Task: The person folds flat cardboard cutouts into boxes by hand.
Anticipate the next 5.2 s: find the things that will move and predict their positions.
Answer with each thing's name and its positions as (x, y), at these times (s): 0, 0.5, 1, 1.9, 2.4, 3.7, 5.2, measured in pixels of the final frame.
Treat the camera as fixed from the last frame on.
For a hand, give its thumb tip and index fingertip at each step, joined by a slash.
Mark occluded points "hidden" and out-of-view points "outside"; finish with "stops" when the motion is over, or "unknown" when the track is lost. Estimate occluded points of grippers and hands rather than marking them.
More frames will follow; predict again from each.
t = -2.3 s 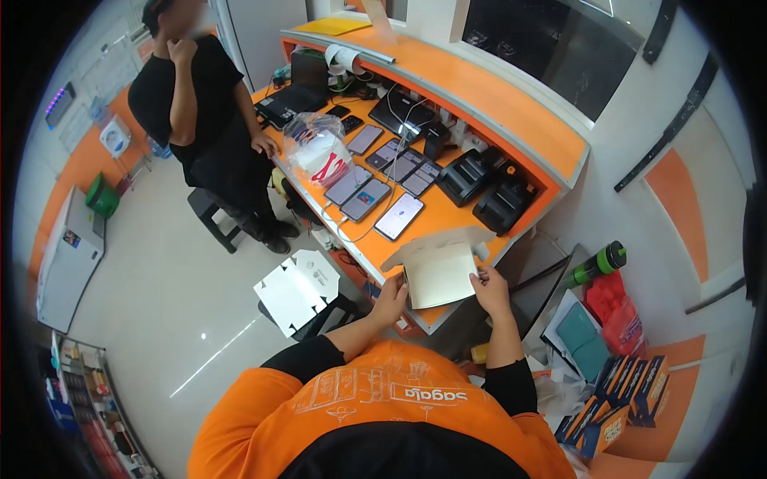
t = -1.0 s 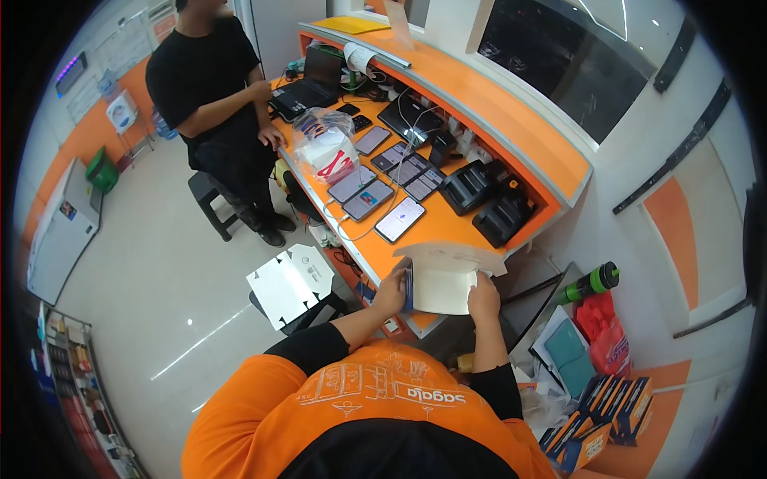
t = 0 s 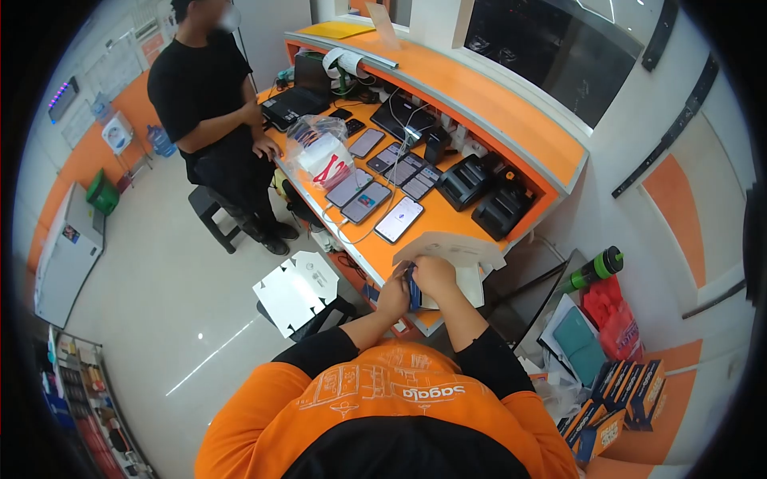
navy and orange cardboard box with white inside: (458, 275) (457, 271) (456, 274) (454, 273) (448, 275) (451, 267) (447, 260)
left hand: (403, 280)/(405, 269) (403, 280)/(404, 270) (400, 278)/(398, 264) (406, 287)/(400, 275) (409, 295)/(400, 287) (415, 289)/(404, 283) (414, 287)/(402, 279)
right hand: (417, 269)/(417, 265) (412, 269)/(415, 266) (412, 269)/(414, 268) (408, 266)/(412, 269) (415, 309)/(421, 304) (426, 302)/(434, 302) (427, 296)/(433, 298)

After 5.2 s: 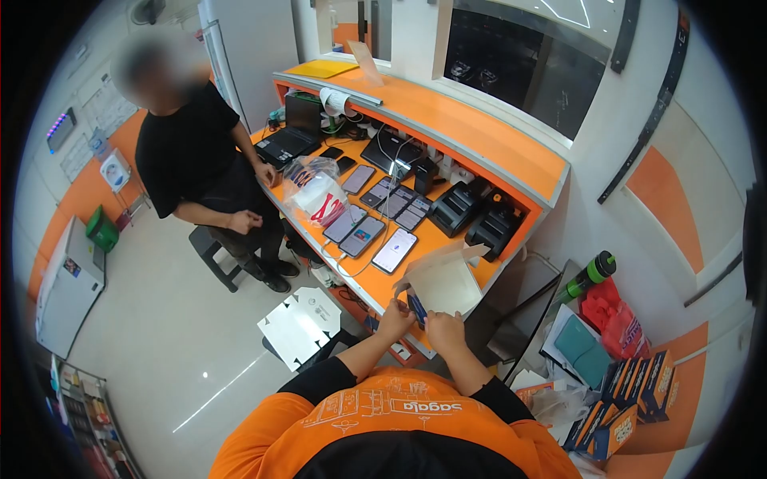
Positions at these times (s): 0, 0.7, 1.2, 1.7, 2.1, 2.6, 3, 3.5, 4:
navy and orange cardboard box with white inside: (442, 284) (446, 288) (445, 288) (436, 280) (442, 286) (440, 292) (436, 290) (426, 294) (424, 300)
left hand: (413, 313)/(402, 306) (406, 299)/(408, 288) (398, 296)/(401, 297) (393, 298)/(399, 296) (399, 303)/(403, 299) (383, 303)/(386, 302) (409, 311)/(403, 291) (392, 311)/(392, 293) (396, 307)/(390, 291)
right hand: (426, 320)/(432, 321) (421, 317)/(425, 310) (416, 306)/(422, 300) (416, 303)/(424, 310) (414, 308)/(418, 307) (463, 287)/(468, 285) (465, 305)/(469, 289) (464, 307)/(471, 288) (445, 306)/(461, 290)

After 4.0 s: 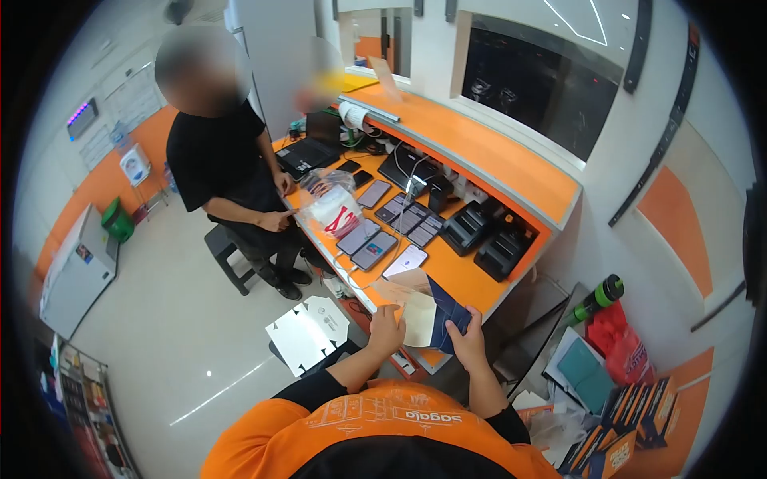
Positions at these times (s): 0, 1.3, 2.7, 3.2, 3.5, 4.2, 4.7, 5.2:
navy and orange cardboard box with white inside: (429, 316) (418, 333) (424, 352) (429, 350) (429, 352) (431, 346) (428, 340) (413, 324)
left hand: (402, 321)/(397, 305) (428, 331)/(430, 325) (427, 340)/(433, 336) (426, 336)/(430, 329) (427, 335)/(431, 329) (428, 334)/(430, 326) (435, 321)/(423, 332) (435, 323)/(421, 334)
right hand: (449, 323)/(466, 308) (432, 325)/(426, 312) (415, 332)/(404, 316) (418, 324)/(407, 314) (417, 324)/(411, 313) (437, 318)/(440, 321) stops

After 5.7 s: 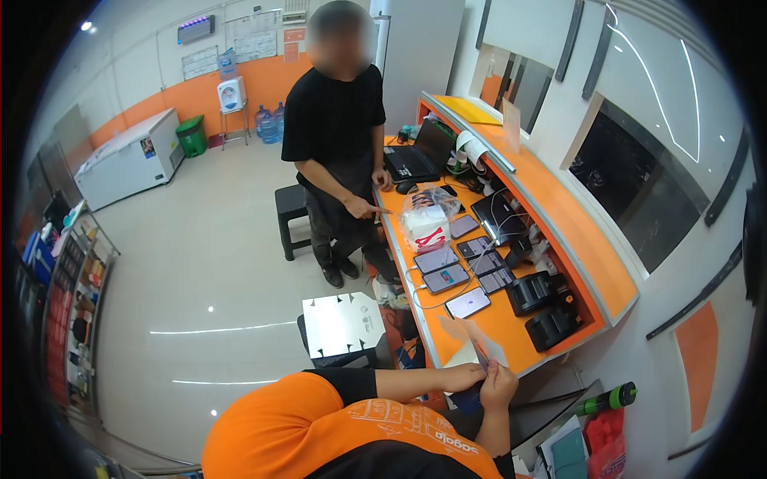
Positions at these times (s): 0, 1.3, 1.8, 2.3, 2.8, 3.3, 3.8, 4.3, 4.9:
navy and orange cardboard box with white inside: (475, 363) (466, 363) (469, 370) (475, 369) (475, 363) (470, 362) (488, 367) (481, 372) (496, 374)
left hand: (486, 376)/(486, 383) (436, 355)/(437, 344) (450, 351)/(444, 349) (445, 358)/(439, 341) (446, 363)/(437, 351) (449, 352)/(432, 344) (467, 382)/(462, 344) (459, 370)/(456, 347) (457, 370)/(462, 353)
right hand: (494, 360)/(490, 371) (491, 368)/(493, 363) (497, 373)/(494, 366) (501, 375)/(508, 369) (485, 387)/(498, 380) (485, 384)/(493, 375) (476, 362)/(475, 359) (466, 365)/(471, 360) (462, 368)/(468, 364)

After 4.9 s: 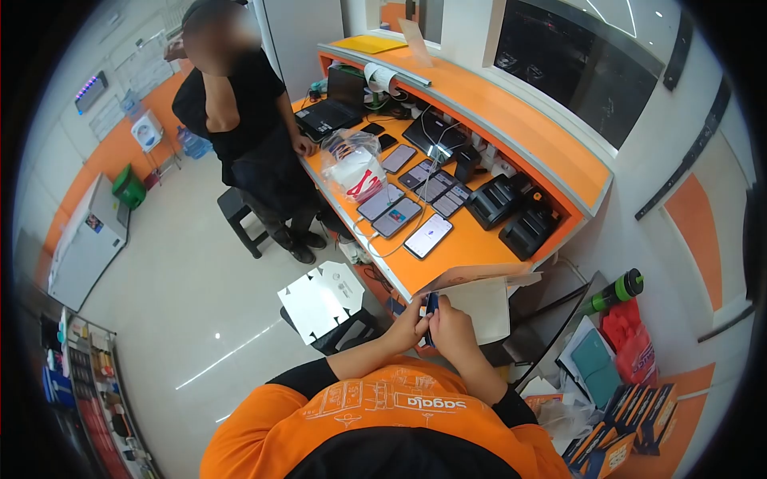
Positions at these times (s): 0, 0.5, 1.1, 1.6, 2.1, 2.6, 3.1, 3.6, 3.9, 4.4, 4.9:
navy and orange cardboard box with white inside: (475, 307) (475, 306) (481, 307) (462, 301) (446, 297) (449, 296) (450, 299) (450, 298) (452, 301) (457, 306) (465, 298)
left hand: (431, 315)/(431, 295) (436, 319)/(432, 296) (440, 313)/(436, 288) (427, 298)/(417, 289) (420, 291)/(409, 287) (418, 305)/(412, 291) (417, 298)/(408, 289) (417, 291)/(410, 295) (423, 304)/(411, 292) (419, 307)/(413, 298) (430, 291)/(426, 287)
right hand: (433, 313)/(439, 307) (436, 318)/(441, 307) (438, 311)/(441, 297) (434, 328)/(432, 309) (476, 312)/(484, 313) (479, 309)/(485, 305) (481, 313)/(486, 306) (482, 310)/(489, 315) (479, 313)/(489, 314) (481, 327)/(486, 313) (486, 320)/(490, 305)

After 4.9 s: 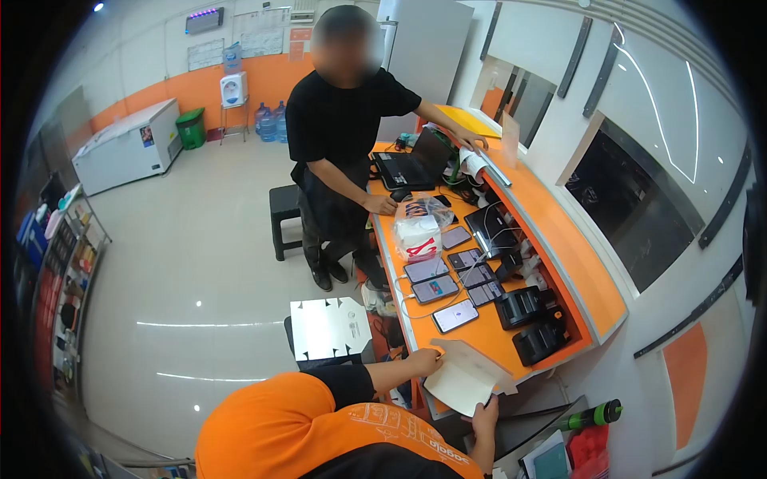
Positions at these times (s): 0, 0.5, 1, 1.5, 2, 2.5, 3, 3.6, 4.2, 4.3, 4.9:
navy and orange cardboard box with white inside: (465, 380) (501, 354) stops
flat cardboard box cutout: (330, 328) (330, 328) (330, 328) (330, 328) (330, 328) (329, 328) (329, 328) (330, 327) (332, 290) (330, 292) (428, 360)
left hand: (441, 362)/(438, 358) (363, 336)/(364, 325) (322, 366)/(312, 356) (336, 353)/(337, 342) (339, 351)/(340, 342) (336, 352)/(339, 343) (337, 350)/(339, 343) (338, 348)/(339, 344) (318, 284)/(314, 284) (315, 276)/(312, 279) (392, 320)/(412, 324)
right hand: (479, 403)/(486, 392) (497, 394)/(496, 394) (440, 383)/(444, 378) (439, 382)/(442, 381) (441, 382)/(443, 381) (441, 382)/(443, 379) (442, 382)/(443, 379) (442, 382)/(444, 379) (443, 384)/(447, 379) (438, 384)/(446, 376) (456, 400)/(466, 380)

